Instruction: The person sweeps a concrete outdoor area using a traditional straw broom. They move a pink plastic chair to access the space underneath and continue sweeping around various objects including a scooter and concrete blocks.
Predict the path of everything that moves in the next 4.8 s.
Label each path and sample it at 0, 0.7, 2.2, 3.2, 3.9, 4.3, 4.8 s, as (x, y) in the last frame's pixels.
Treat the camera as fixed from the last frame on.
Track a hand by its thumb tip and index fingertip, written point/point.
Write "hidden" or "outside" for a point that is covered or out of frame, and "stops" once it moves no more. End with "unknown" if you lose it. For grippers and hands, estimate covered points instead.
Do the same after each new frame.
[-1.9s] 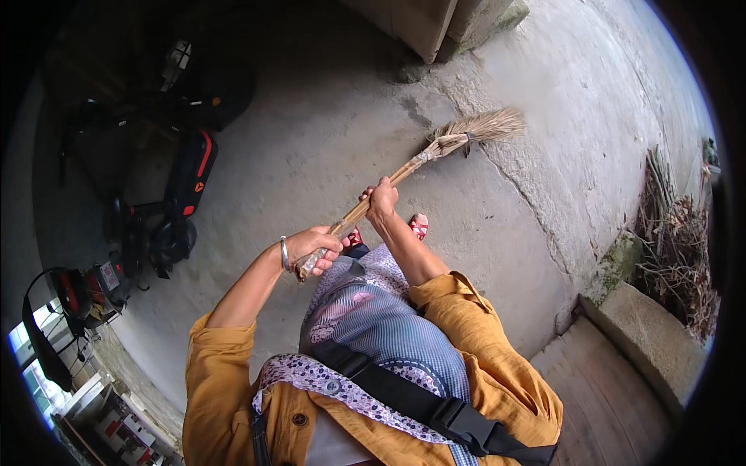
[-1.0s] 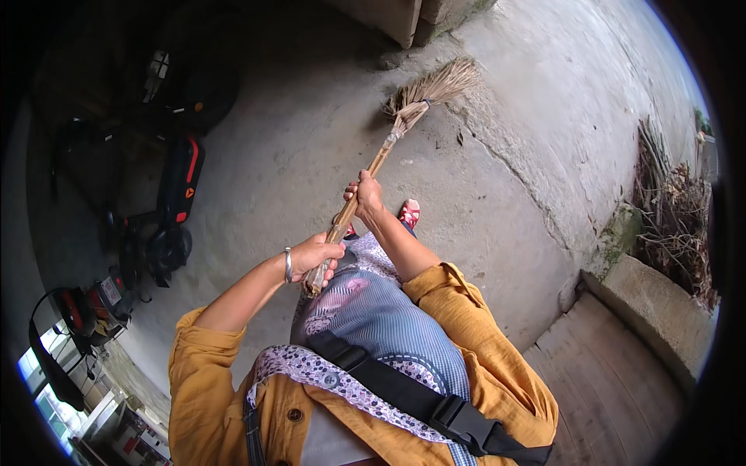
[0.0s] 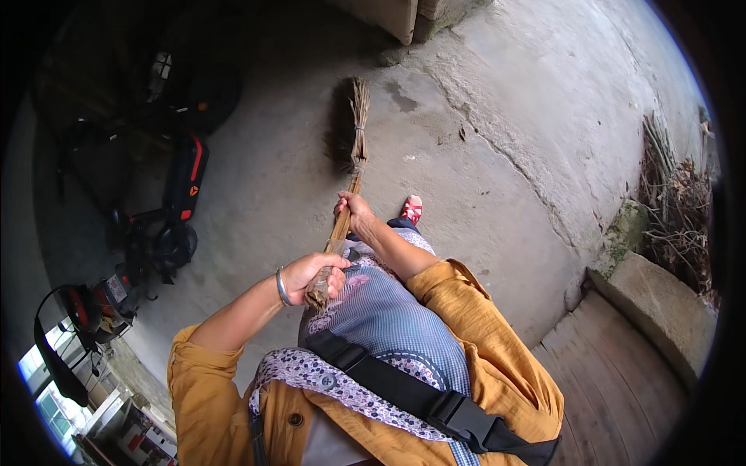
straw broom: (357, 181) (367, 146) (506, 168) (474, 47) (484, 194) (469, 162) (510, 138)
left hand: (344, 262)/(348, 265) (357, 231)/(357, 235) (437, 251)/(441, 248) (485, 53)/(482, 51) (452, 113)/(448, 125) (455, 87)/(452, 98) (474, 60)/(471, 73)
right hand: (340, 193)/(344, 197) (343, 156)/(350, 161) (452, 168)/(454, 170) (455, 60)/(458, 66) (463, 179)/(460, 179) (441, 136)/(441, 131) (480, 124)/(477, 123)

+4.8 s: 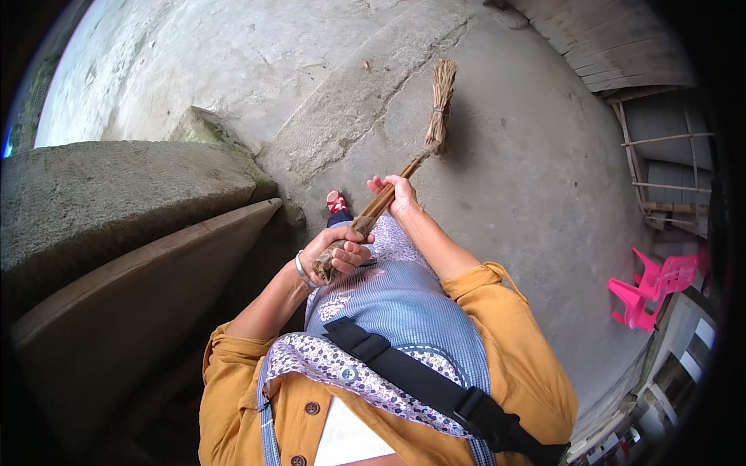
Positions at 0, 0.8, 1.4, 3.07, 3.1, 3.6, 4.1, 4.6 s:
straw broom: (413, 167) (301, 113) (351, 107) (342, 45) (339, 50) (340, 1) outside outside
left hand: (357, 236)/(372, 241) (290, 196)/(291, 196) (275, 131)/(288, 132) (269, 76)/(283, 72) (267, 76)/(281, 72) (300, 18)/(310, 17) outside outside
right hand: (388, 176)/(387, 180) (301, 126)/(306, 133) (340, 127)/(338, 125) (325, 89)/(324, 87) (323, 93)/(322, 91) (334, 33)/(338, 35) (287, 33)/(289, 31) outside

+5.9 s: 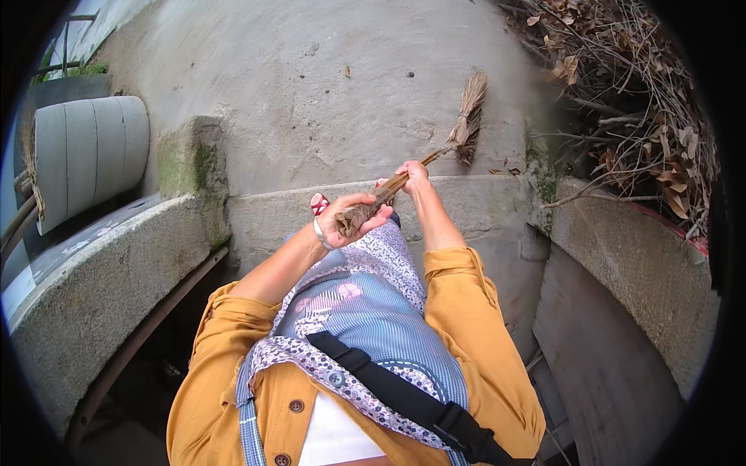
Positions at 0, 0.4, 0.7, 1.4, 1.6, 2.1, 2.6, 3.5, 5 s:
straw broom: (431, 158) (363, 152) (275, 189) (263, 194) (249, 202) (327, 205) (342, 218) (394, 173) (372, 124)
left hand: (375, 196)/(383, 202) (293, 248)/(310, 249) (256, 307)/(264, 298) (232, 301)/(243, 292) (236, 314)/(243, 304) (350, 293)/(356, 287) (379, 294)/(382, 289) (446, 224)/(447, 230) (291, 122)/(299, 137)
right hand: (406, 164)/(405, 162) (344, 166)/(346, 172) (273, 209)/(279, 214) (266, 215)/(266, 218) (253, 222)/(253, 227) (326, 228)/(330, 221) (340, 231)/(345, 223) (389, 167)/(398, 169) (357, 129)/(357, 130)

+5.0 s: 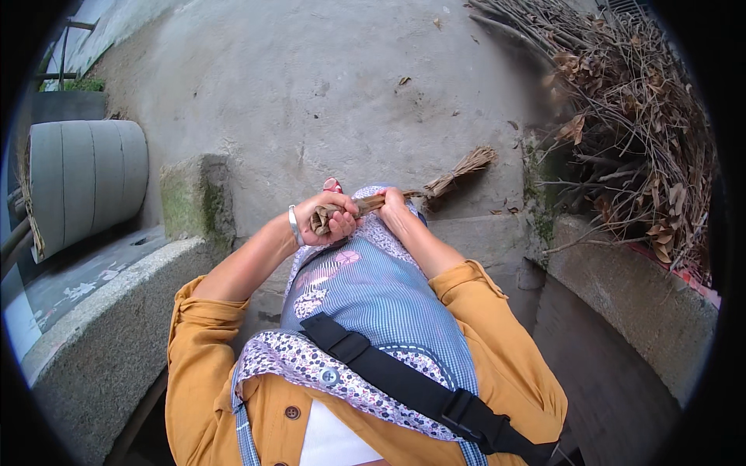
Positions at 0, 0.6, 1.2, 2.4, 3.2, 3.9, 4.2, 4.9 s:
straw broom: (409, 195) (425, 125) (384, 127) (369, 118) (411, 113) (350, 105) (355, 118) (282, 124)
left hand: (353, 206)/(361, 222) (364, 147)/(376, 156) (310, 186)/(323, 192) (304, 170)/(317, 172) (340, 138)/(356, 145) (282, 192)/(302, 187) (289, 165)/(307, 163) (221, 191)/(233, 190)
right hand: (383, 188)/(383, 189) (407, 139)/(405, 139) (360, 152)/(359, 155) (344, 137)/(342, 140) (386, 132)/(387, 132) (332, 136)/(332, 142) (345, 145)/(343, 144) (294, 149)/(292, 150)

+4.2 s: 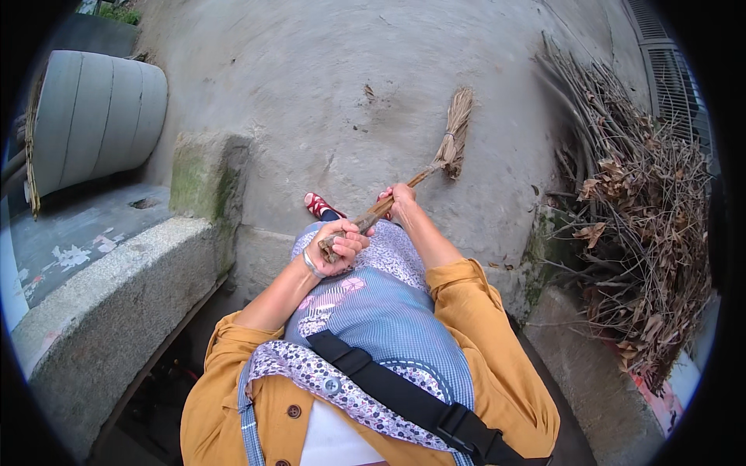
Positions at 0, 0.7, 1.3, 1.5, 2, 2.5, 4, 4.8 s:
straw broom: (417, 179) (347, 165) (231, 128) (236, 120) (198, 170) (218, 87) (150, 93) (174, 88)
left hand: (353, 227)/(372, 231) (274, 234)/(288, 236) (199, 210)/(211, 206) (194, 221)/(207, 214) (152, 238)/(160, 238) (179, 165)/(191, 161) (119, 126)/(126, 129) (150, 141)/(160, 136)
right hand: (390, 188)/(388, 186) (341, 179)/(339, 181) (240, 144)/(241, 146) (249, 142)/(251, 145) (209, 183)/(210, 185) (239, 103)/(241, 105) (166, 112)/(167, 112) (201, 105)/(202, 108)

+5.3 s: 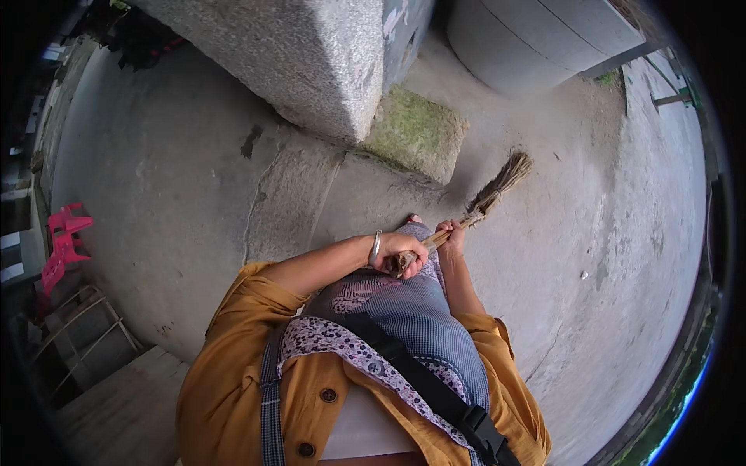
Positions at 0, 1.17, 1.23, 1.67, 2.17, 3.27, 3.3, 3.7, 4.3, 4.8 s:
straw broom: (462, 225) (148, 227) (146, 223) (162, 214) (133, 216) (105, 178) (104, 179) (86, 173) (81, 164) (60, 163)
left hand: (427, 260)/(424, 264) (144, 292)/(149, 287) (150, 307)/(154, 302) (211, 351)/(210, 352) (110, 294)/(114, 291) (89, 262)/(91, 261) (85, 257)/(87, 255) (60, 201)/(61, 198) (61, 214)/(64, 214) (42, 184)/(46, 182)
right hand: (453, 218)/(453, 223) (144, 214)/(147, 213) (142, 211)/(145, 209) (161, 212)/(160, 214) (136, 226)/(136, 227) (107, 186)/(106, 186) (106, 187)/(105, 187) (87, 182)/(88, 182) (81, 163)/(80, 163) (60, 161)/(59, 160)

